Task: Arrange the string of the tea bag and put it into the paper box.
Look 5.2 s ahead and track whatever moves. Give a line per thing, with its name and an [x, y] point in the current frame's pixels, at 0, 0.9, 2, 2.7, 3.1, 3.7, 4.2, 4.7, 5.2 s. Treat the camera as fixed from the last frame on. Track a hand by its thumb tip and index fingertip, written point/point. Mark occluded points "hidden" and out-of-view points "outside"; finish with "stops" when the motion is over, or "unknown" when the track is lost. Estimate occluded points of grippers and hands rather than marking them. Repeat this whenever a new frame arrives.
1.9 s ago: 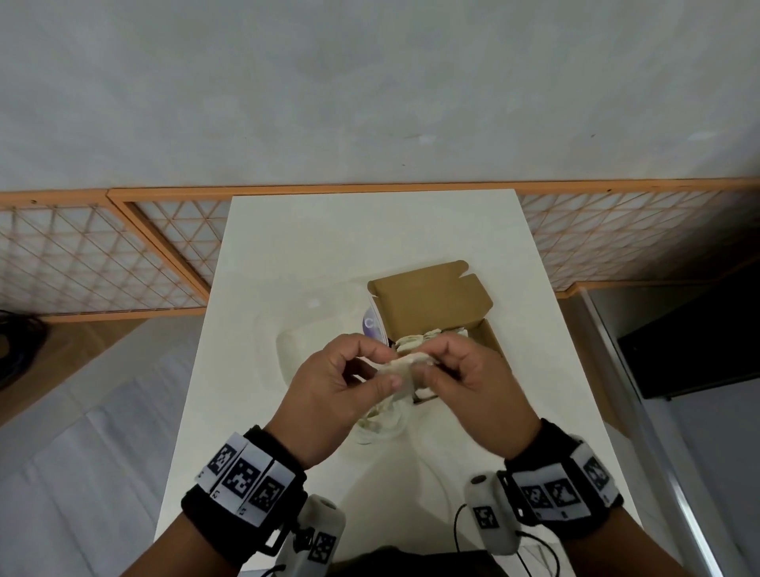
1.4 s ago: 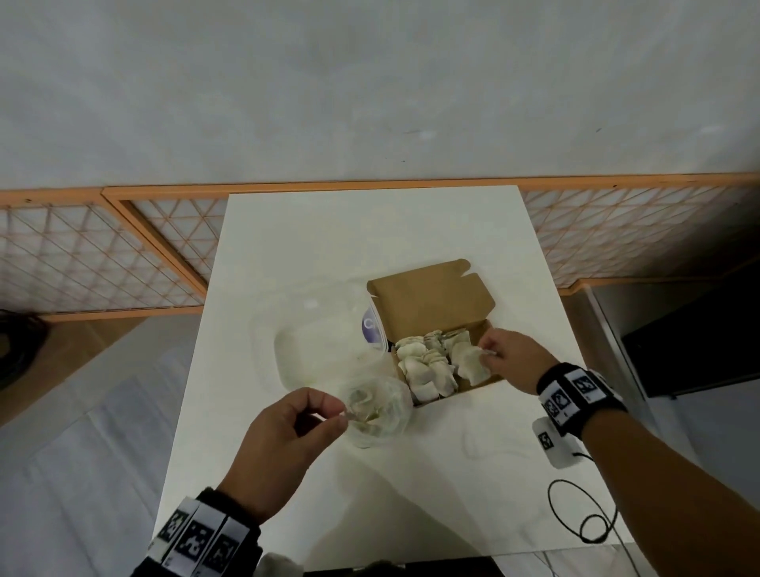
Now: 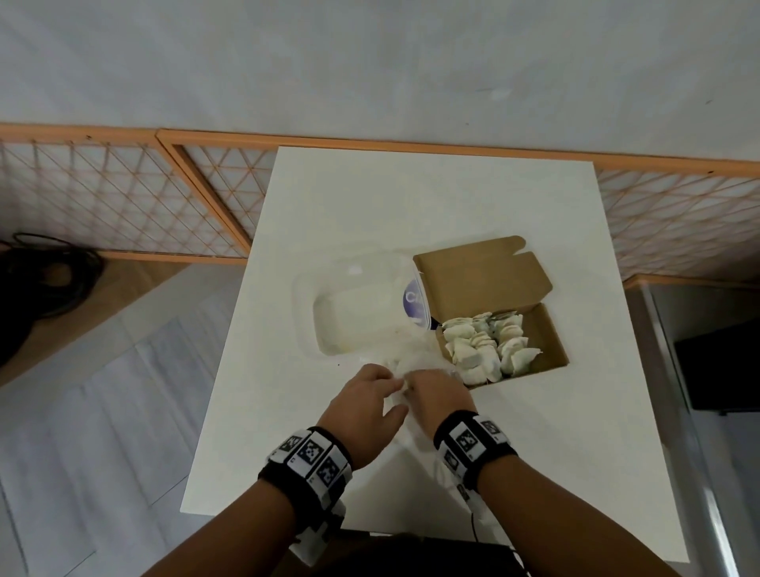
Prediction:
white tea bag: hidden [459, 357] [385, 325] [408, 319] [313, 251] [448, 337] [394, 308] [455, 362] [453, 354]
white tea bag: hidden [466, 391] [460, 350] [464, 351] [468, 354] [478, 355] [506, 348] [483, 341] [468, 348]
left hand: [404, 401]/[403, 377] [451, 343]/[446, 313] [381, 292]/[385, 307] [393, 295]/[391, 295] [312, 228]/[292, 209] [437, 299]/[445, 307] [376, 275]/[367, 245] [460, 343]/[469, 336] [446, 329]/[448, 282]
right hand: [412, 384]/[407, 386] [458, 352]/[463, 364] [482, 342]/[468, 318] [490, 338]/[477, 331] [496, 350]/[490, 327] [472, 339]/[480, 324] [511, 320]/[499, 315] [495, 316]/[479, 306] [476, 316]/[461, 309]

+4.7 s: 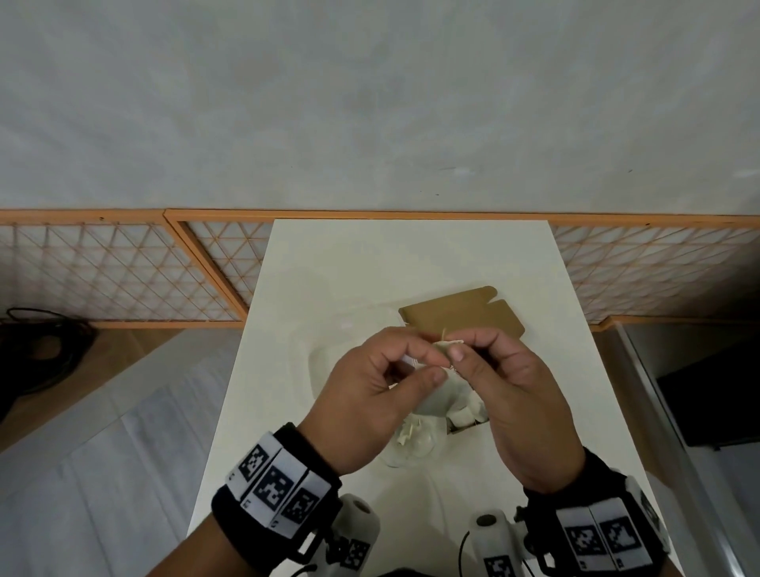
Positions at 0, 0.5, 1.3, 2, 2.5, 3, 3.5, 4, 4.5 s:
white tea bag: [427, 381] [427, 378] [416, 376] [539, 337] [515, 364] [506, 350] stops
white tea bag: [446, 363] [438, 372] [427, 367] [539, 337] [515, 364] [506, 350] stops
left hand: [436, 373]/[442, 366] [425, 364]/[422, 324] [413, 358]/[417, 351] [371, 421]/[372, 415] [338, 495]/[344, 470] [353, 483]/[354, 473] [394, 443]/[387, 423] [391, 423]/[387, 402] [410, 361]/[416, 374]
right hand: [460, 349]/[448, 342] [448, 351]/[435, 346] [420, 377]/[417, 380] [543, 337]/[536, 338] [518, 362]/[514, 361] [505, 344]/[517, 340] [416, 429]/[406, 420] [427, 377]/[414, 368] [433, 367]/[420, 327]

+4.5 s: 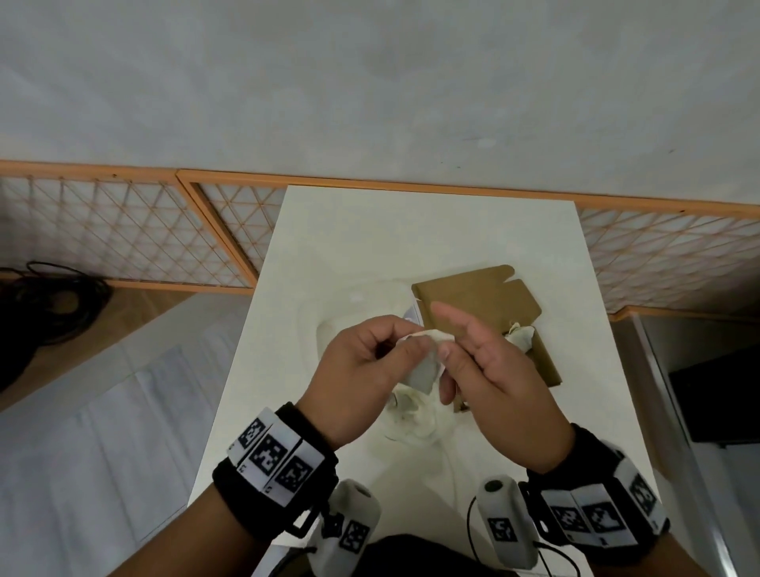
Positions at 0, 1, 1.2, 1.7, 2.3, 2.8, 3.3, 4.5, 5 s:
white tea bag: [424, 363] [331, 383] [336, 380] [424, 387] [441, 380] [401, 356] [445, 379] [427, 351] [426, 343]
white tea bag: hidden hidden hidden [459, 348] [468, 360] [460, 360] [466, 341] [437, 354] [433, 346]
left hand: [421, 338]/[427, 351] [330, 364]/[339, 366] [335, 360]/[345, 363] [428, 364]/[436, 362] [439, 369]/[455, 370] [394, 337]/[405, 340] [433, 368]/[440, 368] [422, 339]/[430, 313] [422, 328]/[419, 305]
right hand: [445, 346]/[434, 303] [405, 395]/[406, 396] [413, 392]/[412, 399] [484, 334]/[472, 337] [483, 356]/[478, 336] [488, 359]/[481, 356] [489, 348]/[488, 343] [458, 333]/[438, 306] [459, 329]/[428, 328]

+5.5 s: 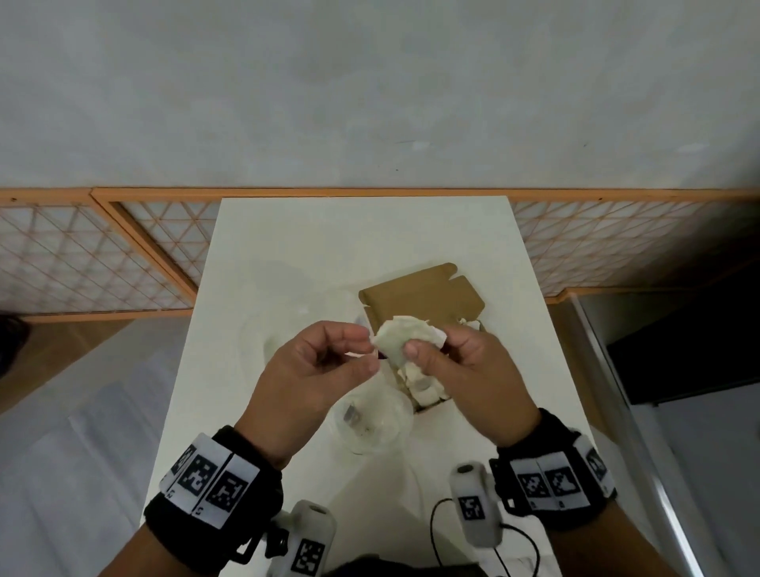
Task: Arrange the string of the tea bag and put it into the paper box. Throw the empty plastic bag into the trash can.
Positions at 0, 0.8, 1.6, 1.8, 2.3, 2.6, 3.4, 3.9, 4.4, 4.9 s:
white tea bag: [405, 339] [470, 335] [467, 343] [467, 343] [467, 343] [467, 343] hidden hidden hidden hidden
white tea bag: [410, 339] [470, 335] [467, 343] [467, 343] [467, 343] [467, 343] hidden hidden hidden hidden
small greyish tea bag: [353, 416] [353, 416] [353, 416] [358, 413] [374, 404] [384, 398] [393, 367] [383, 365] [404, 382] [484, 350]
left hand: [372, 364]/[363, 341] [301, 477]/[299, 462] [354, 432]/[346, 410] [350, 429]/[351, 415] [351, 440]/[343, 415] [351, 434]/[345, 414] [363, 367]/[372, 367] [361, 355]/[365, 361] [391, 385]/[394, 382] [284, 485]/[282, 480]
right hand: [412, 343]/[406, 349] [476, 346]/[471, 343] [377, 417]/[364, 415] [364, 437]/[343, 421] [366, 429]/[358, 423] [383, 399]/[383, 385] [417, 364]/[407, 366] [405, 373]/[387, 373] [418, 381]/[411, 377] [492, 349]/[492, 345]

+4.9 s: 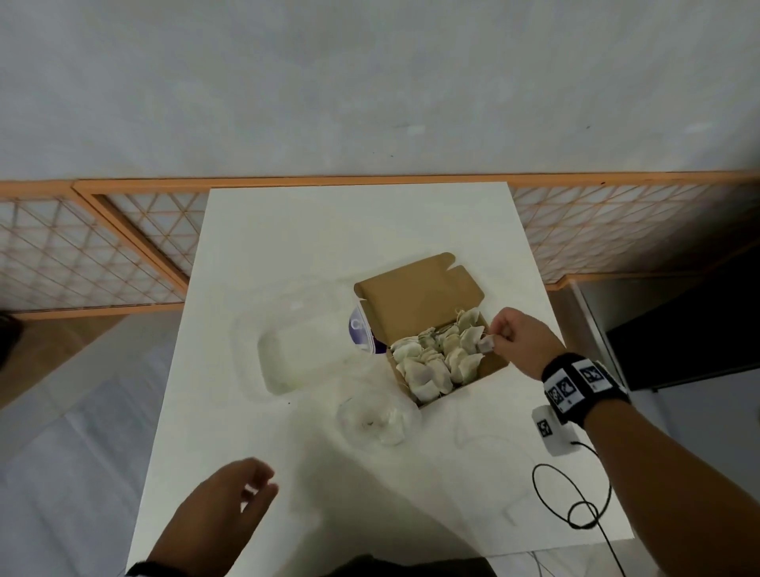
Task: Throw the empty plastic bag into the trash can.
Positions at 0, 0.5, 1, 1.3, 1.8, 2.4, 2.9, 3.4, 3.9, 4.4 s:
clear plastic bag: [378, 415] [378, 415] [378, 415] [378, 415] [378, 415] [354, 407] [286, 439] [279, 441] [272, 343] [212, 359]
right hand: [493, 343]/[493, 338] [483, 336]/[483, 334] [463, 325]/[459, 320] [409, 439]/[387, 410] [386, 467]/[372, 435] [392, 430]/[381, 424] [417, 404]/[405, 392] [390, 303]/[402, 317] [382, 328]/[365, 314] [271, 375]/[289, 275]

